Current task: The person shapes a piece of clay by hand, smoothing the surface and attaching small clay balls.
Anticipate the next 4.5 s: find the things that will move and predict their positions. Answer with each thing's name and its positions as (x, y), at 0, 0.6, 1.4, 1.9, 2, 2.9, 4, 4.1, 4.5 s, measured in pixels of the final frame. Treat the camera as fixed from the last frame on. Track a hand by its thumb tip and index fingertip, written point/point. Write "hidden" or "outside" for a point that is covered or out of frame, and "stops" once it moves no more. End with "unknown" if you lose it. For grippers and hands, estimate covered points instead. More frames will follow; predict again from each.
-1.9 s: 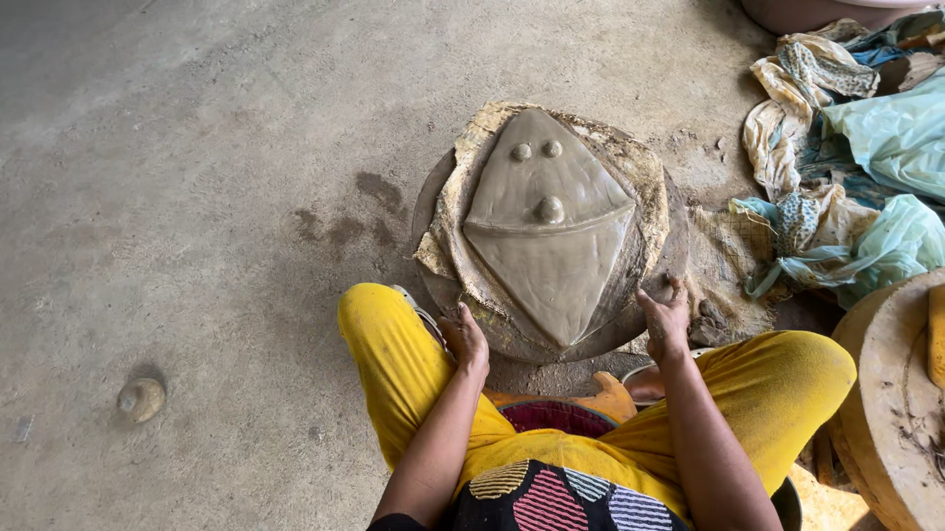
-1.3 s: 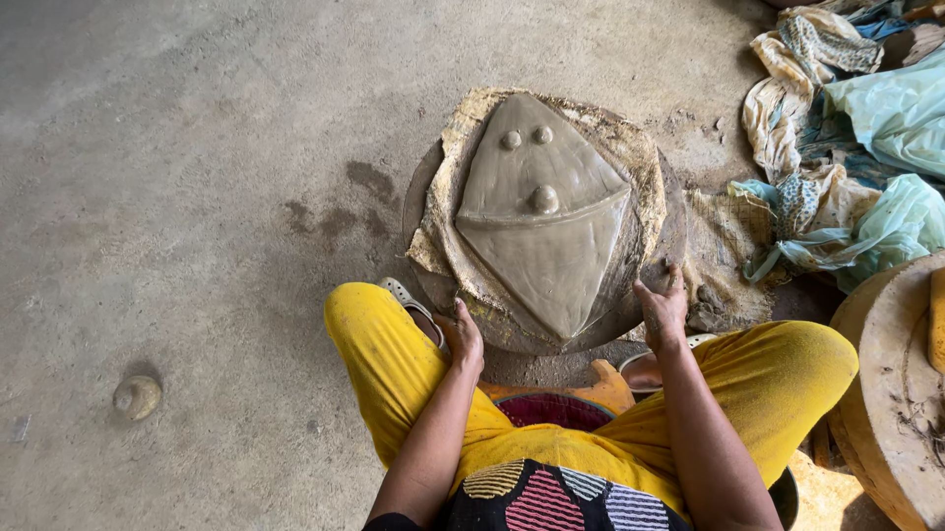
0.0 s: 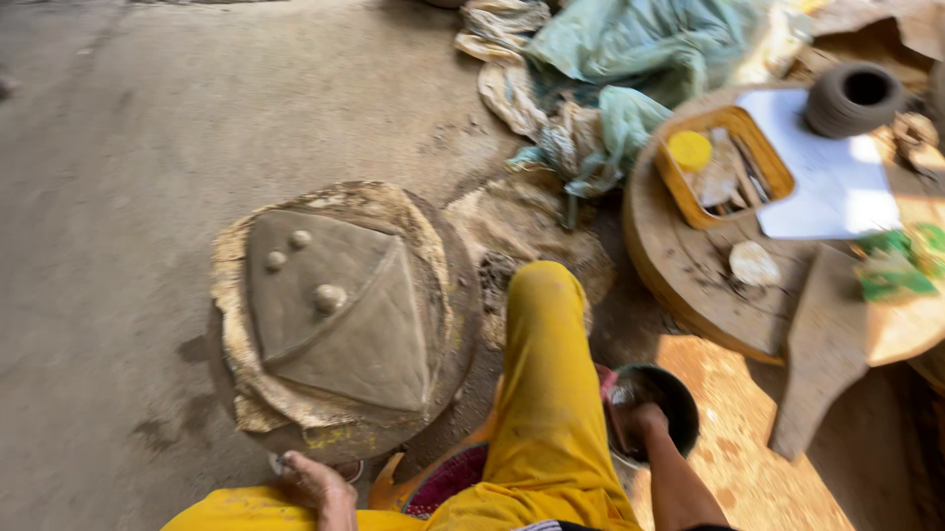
round cloth-covered pottery turntable: (344, 324) (359, 322) (365, 304) (322, 335) (325, 338) (376, 299) (367, 311) stops
diamond-shaped clay slab with three balls: (337, 310) (337, 310) (337, 310) (337, 310) (337, 310) (337, 310) (314, 312) stops
left hand: (284, 452)/(288, 457) (305, 435)/(296, 447) (320, 432)/(301, 451) (284, 446)/(281, 454) (276, 449)/(269, 457) (299, 445)/(301, 452) (296, 448)/(300, 452) (293, 451)/(296, 452) (290, 453)/(296, 452)
right hand: (614, 417)/(633, 420) (624, 392)/(628, 407) (630, 439)/(640, 407) (670, 483)/(664, 483) (688, 477)/(658, 454) (362, 413)/(340, 384) (309, 391)/(287, 379) (313, 407)/(283, 386) (351, 410)/(310, 401)

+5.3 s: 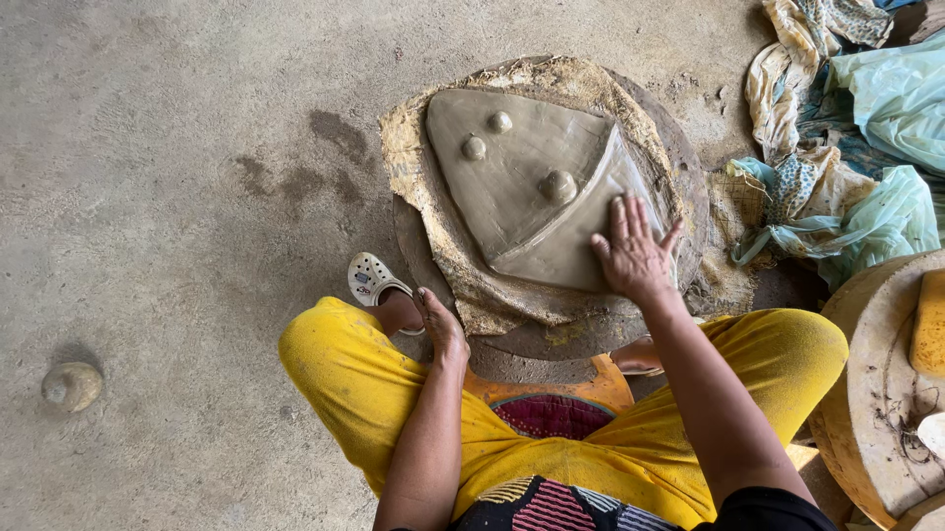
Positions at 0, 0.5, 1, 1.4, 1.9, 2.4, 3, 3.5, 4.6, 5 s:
left hand: (423, 291)/(417, 292) (431, 294)/(423, 295) (424, 280)/(421, 281) (454, 288)/(423, 297) (483, 300)/(433, 292) (439, 288)/(414, 298) (437, 289)/(419, 297) stops
right hand: (594, 233)/(619, 198) (596, 236)/(621, 197) (670, 262)/(685, 244) (677, 258)/(679, 249) (686, 251)/(683, 245) (690, 251)/(686, 248) (680, 251)/(677, 248) (679, 254)/(676, 250) (673, 256)/(672, 251) (671, 255)/(670, 251)

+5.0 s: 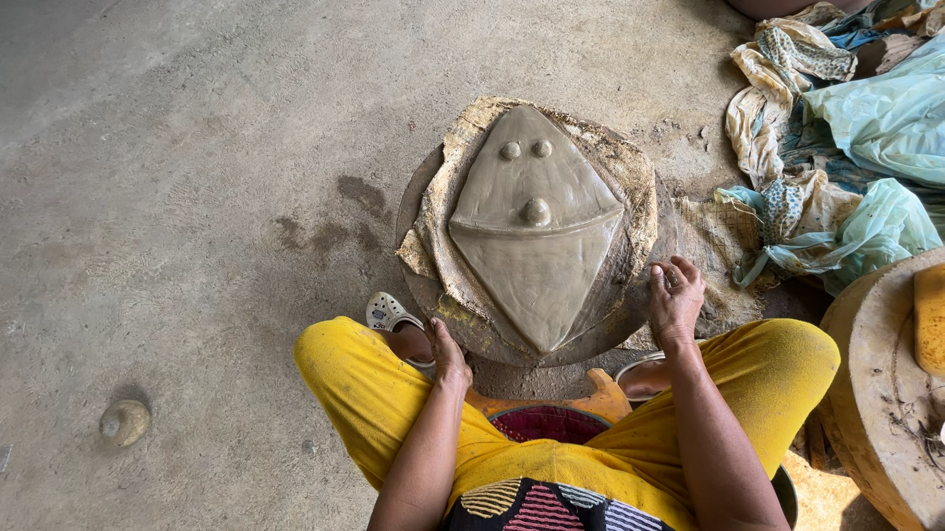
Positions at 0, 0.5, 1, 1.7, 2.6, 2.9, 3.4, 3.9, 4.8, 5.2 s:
left hand: (435, 318)/(428, 323) (436, 317)/(432, 325) (434, 317)/(434, 327) (433, 319)/(424, 321) (431, 321)/(421, 324) (432, 320)/(423, 324) (435, 323)/(425, 326) (438, 327)/(428, 330) (444, 329)/(436, 333) (450, 335)/(443, 335)
right hand: (655, 270)/(654, 267) (654, 270)/(654, 266) (646, 275)/(650, 270) (537, 262)/(558, 225) (582, 235)/(602, 206) (577, 233)/(594, 206) (578, 218)/(598, 196) (554, 251)/(580, 217) (469, 276)/(499, 235) (436, 279)/(465, 236)

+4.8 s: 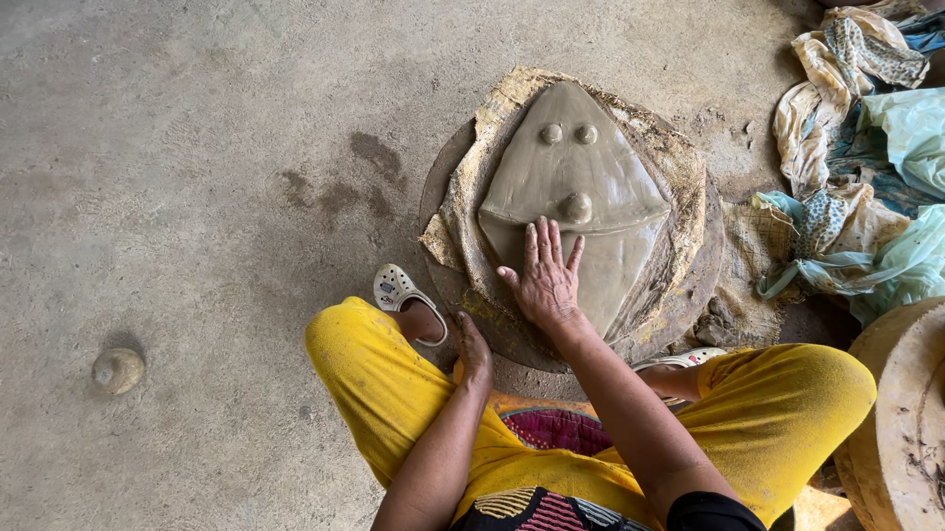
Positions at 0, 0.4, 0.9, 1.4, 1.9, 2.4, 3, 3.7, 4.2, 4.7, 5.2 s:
right hand: (499, 266)/(535, 224) (464, 266)/(497, 222) (448, 261)/(473, 216) (470, 262)/(502, 218) (496, 272)/(528, 223) (541, 281)/(575, 230) (630, 239)/(664, 208) (547, 275)/(566, 254) (512, 266)/(510, 231) (626, 272)/(614, 238) (661, 242)/(669, 212)

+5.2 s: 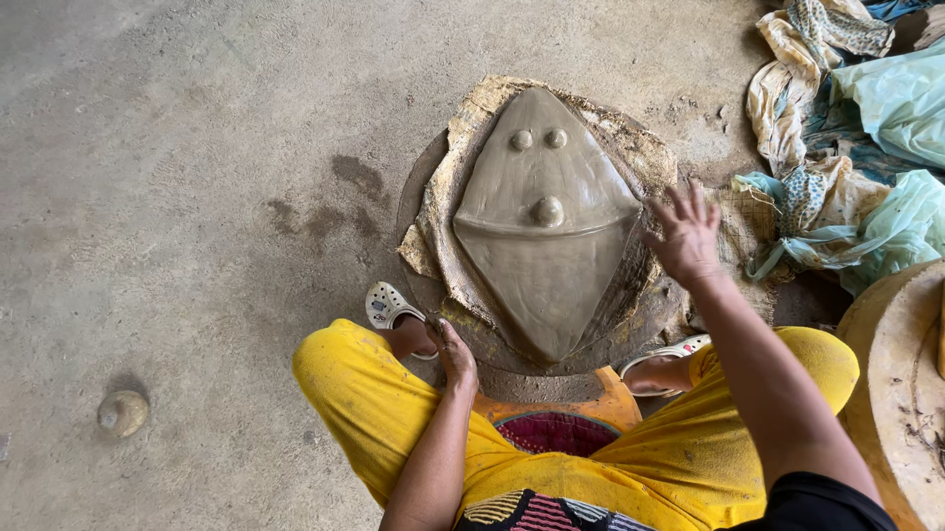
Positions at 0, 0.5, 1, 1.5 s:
right hand: (634, 235)/(640, 205) (651, 218)/(658, 193) (553, 278)/(579, 232) (441, 279)/(465, 229)

